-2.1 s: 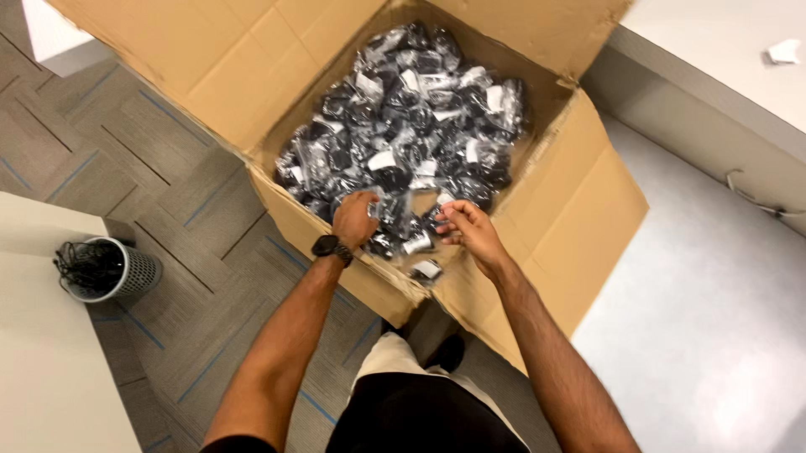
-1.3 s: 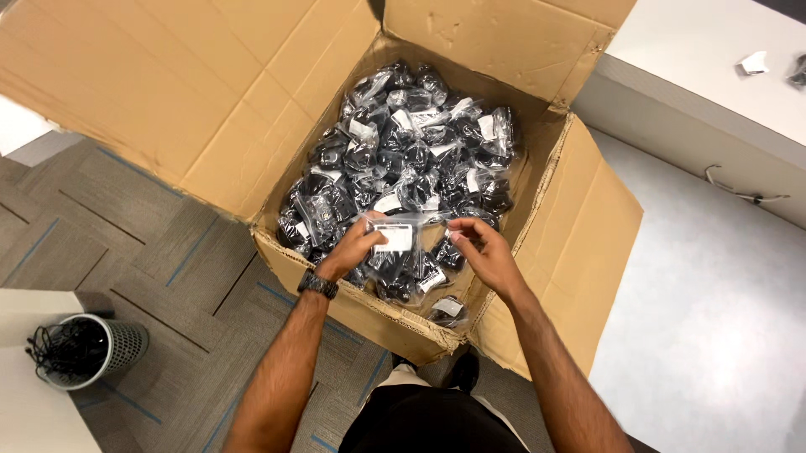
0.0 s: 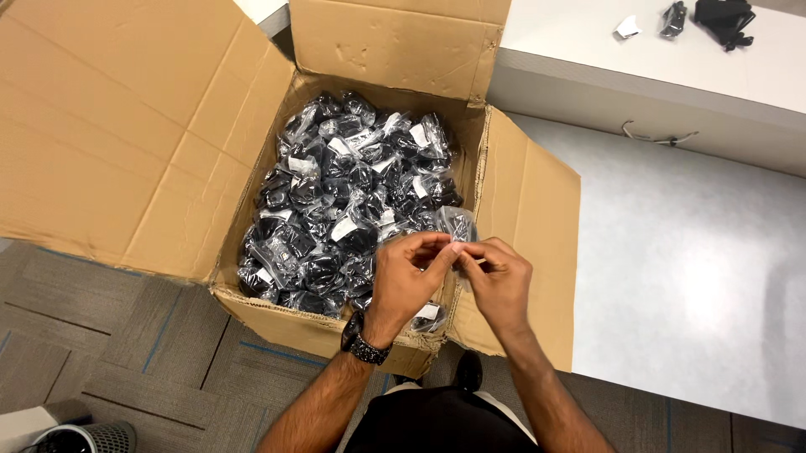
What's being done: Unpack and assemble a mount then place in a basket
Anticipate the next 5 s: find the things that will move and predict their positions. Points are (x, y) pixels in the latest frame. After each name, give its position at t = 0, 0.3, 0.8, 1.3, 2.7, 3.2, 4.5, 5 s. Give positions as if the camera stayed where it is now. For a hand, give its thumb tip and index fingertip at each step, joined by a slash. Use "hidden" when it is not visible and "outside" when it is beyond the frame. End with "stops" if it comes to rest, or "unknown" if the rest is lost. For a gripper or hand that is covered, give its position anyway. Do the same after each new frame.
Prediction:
clear plastic bag: (455, 230) (454, 231) (455, 233) (476, 242) (769, 344) outside outside outside
black strap mount: hidden hidden hidden hidden (775, 357) outside hidden hidden
left hand: (458, 248)/(450, 238) (447, 244)/(454, 243) (457, 244)/(463, 243) (483, 257)/(483, 256) (753, 336)/(744, 325) outside outside outside
right hand: (453, 250)/(457, 244) (453, 252)/(455, 248) (463, 257)/(463, 251) (485, 272)/(487, 270) (798, 367)/(789, 344) outside outside outside

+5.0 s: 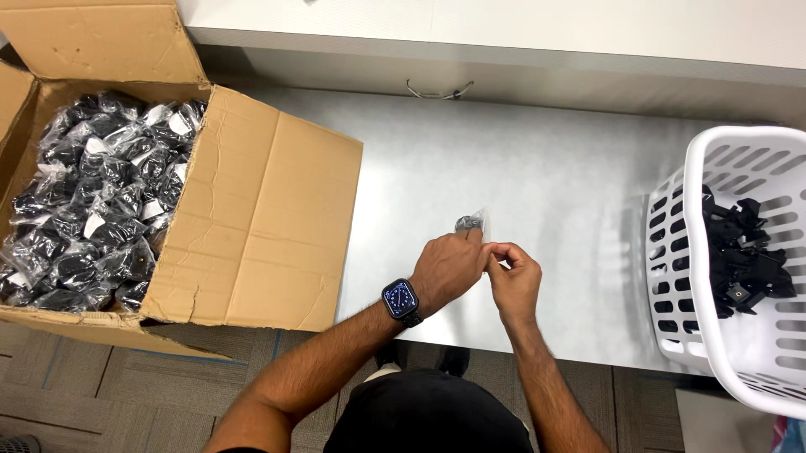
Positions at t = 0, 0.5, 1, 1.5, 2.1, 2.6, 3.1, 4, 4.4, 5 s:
clear plastic bag: (472, 229) (475, 228) (466, 231) (475, 239) (468, 238) (465, 233) (462, 232) (475, 240) (488, 245) (471, 249)
black strap mount: hidden hidden hidden hidden hidden hidden hidden hidden (487, 245) (455, 247)
left hand: (488, 241)/(471, 251) (481, 238)/(478, 246) (482, 243)/(483, 244) (478, 244)/(477, 247) (472, 245)/(475, 250) (469, 242)/(469, 250) (472, 237)/(470, 247) (478, 248)/(471, 256) (463, 247)/(452, 257) (442, 228)/(457, 231)
right hand: (484, 245)/(485, 248) (479, 255)/(478, 250) (481, 260)/(483, 245) (475, 257)/(477, 251) (473, 262)/(476, 247) (474, 262)/(473, 247) (476, 257)/(477, 246) (479, 252)/(480, 250) (524, 232)/(526, 235) (514, 240)/(523, 234)

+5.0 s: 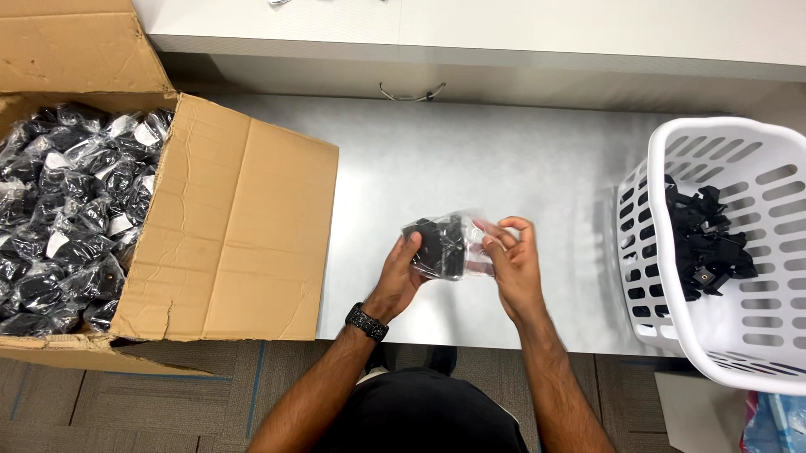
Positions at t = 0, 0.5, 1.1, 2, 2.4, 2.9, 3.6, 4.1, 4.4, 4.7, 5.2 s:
clear plastic bag: (447, 247) (449, 245) (441, 250) (431, 236) (440, 250) (447, 262) (445, 254) (439, 239) (445, 238) (444, 237) (428, 243)
black strap mount: (432, 245) (432, 243) (423, 245) (408, 240) (418, 254) (427, 268) (432, 253) (432, 242) (441, 242) (442, 239) (423, 247)
small plastic-wrapped clip: hidden (477, 234) (469, 238) (507, 226) (500, 259) (497, 276) (511, 250) stops
left hand: (418, 227)/(433, 230) (422, 230)/(427, 226) (439, 249)/(429, 226) (413, 230)/(415, 229) (417, 246)/(421, 241) (425, 259)/(430, 255) (421, 232)/(432, 242) (417, 224)/(430, 225) (430, 219)/(443, 224) (419, 213)/(439, 217) (400, 219)/(424, 223)
right hand: (489, 236)/(497, 229) (466, 247)/(475, 224) (453, 250)/(460, 234) (523, 223)/(510, 218) (504, 252)/(503, 252) (497, 272)/(506, 268) (471, 253)/(465, 251) (468, 247)/(469, 239) (457, 255)/(457, 231) (456, 252)/(456, 237) (457, 257)/(451, 240)

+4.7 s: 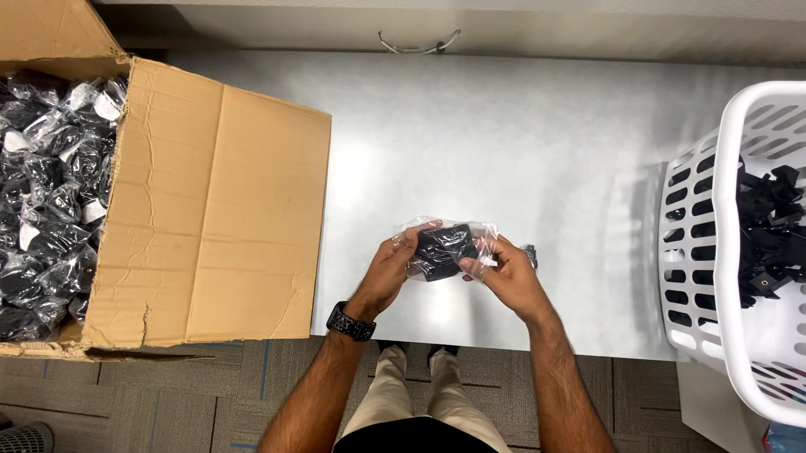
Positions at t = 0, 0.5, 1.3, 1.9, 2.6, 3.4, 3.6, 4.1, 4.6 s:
clear plastic bag: (445, 248) (425, 253) (424, 254) (425, 258) (406, 250) (411, 249) (417, 238) (427, 236) (429, 241)
black strap mount: (442, 250) (420, 257) (423, 257) (427, 262) (475, 243) (484, 281) (477, 274) (476, 265) (482, 270)
left hand: (413, 223)/(440, 222) (393, 223)/(422, 227) (395, 226)/(418, 228) (411, 235)/(429, 226) (379, 229)/(406, 227) (380, 226)/(382, 223) (390, 217)/(390, 212) (392, 222)/(384, 220) (402, 261)/(393, 219)
right hand: (459, 266)/(460, 245) (459, 276)/(453, 253) (471, 264)/(468, 241) (435, 272)/(435, 250) (492, 241)/(484, 230) (485, 228)/(465, 230) (462, 234)/(453, 223) (461, 229)/(463, 236) (468, 233)/(469, 241)

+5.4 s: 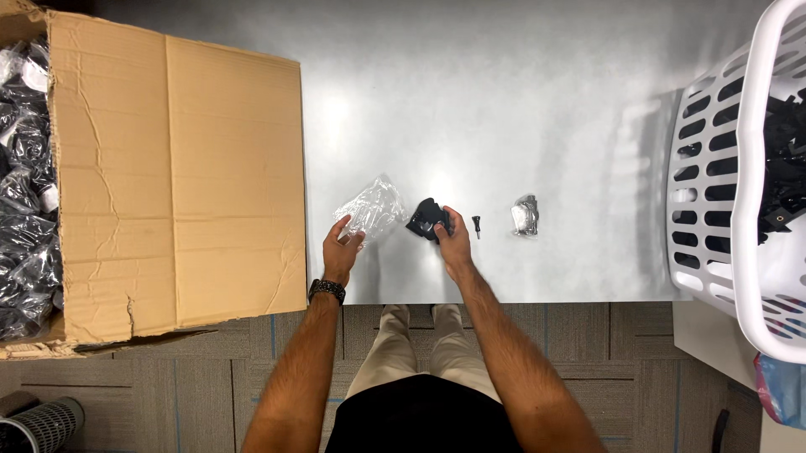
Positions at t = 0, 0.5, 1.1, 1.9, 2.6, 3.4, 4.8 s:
black strap mount: (428, 220) (427, 238) (423, 244) (442, 243) (431, 232) (410, 217) (443, 242)
small black mount adapter: hidden hidden (467, 236) hidden hidden hidden (494, 236)
left hand: (362, 234)/(347, 215) (430, 253)/(431, 219) (426, 235)/(427, 219) (438, 243)/(446, 232) (407, 217)/(433, 216) (411, 200)/(415, 198) (446, 266)/(428, 207)
right hand: (436, 225)/(445, 207) (436, 233)/(438, 226) (472, 240)/(464, 225) (471, 200)/(468, 213) (447, 218)/(446, 234) (467, 209)/(456, 212) (463, 235)/(467, 245)

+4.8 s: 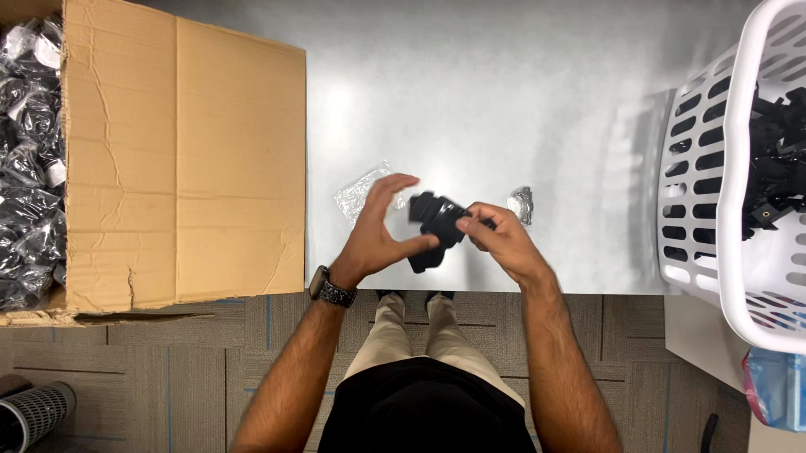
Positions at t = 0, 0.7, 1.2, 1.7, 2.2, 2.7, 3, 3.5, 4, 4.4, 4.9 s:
black strap mount: (436, 226) (435, 213) (430, 229) (435, 234) (412, 213) (412, 206) (408, 205) (392, 198) (403, 195) stops
small black mount adapter: (485, 223) (479, 225) (478, 227) (484, 195) (488, 183) (495, 168) (485, 173) (462, 200) stops
left hand: (438, 249)/(422, 192) (431, 211)/(448, 217) (428, 209)/(446, 197) (404, 206)/(440, 192) (414, 196)/(423, 171) (419, 185)/(423, 165) (437, 187)/(436, 181) (439, 194)/(433, 204) (448, 206)/(443, 201) (454, 204)/(450, 196) (462, 205)/(437, 232)
right hand: (455, 222)/(459, 232) (445, 223)/(451, 233) (444, 227)/(449, 225) (478, 203)/(469, 189) (491, 191)/(495, 170) (502, 181)/(501, 158) (490, 192)/(493, 158) (464, 221)/(471, 197) (462, 224)/(469, 210) (458, 221)/(468, 208) (456, 218)/(471, 205)

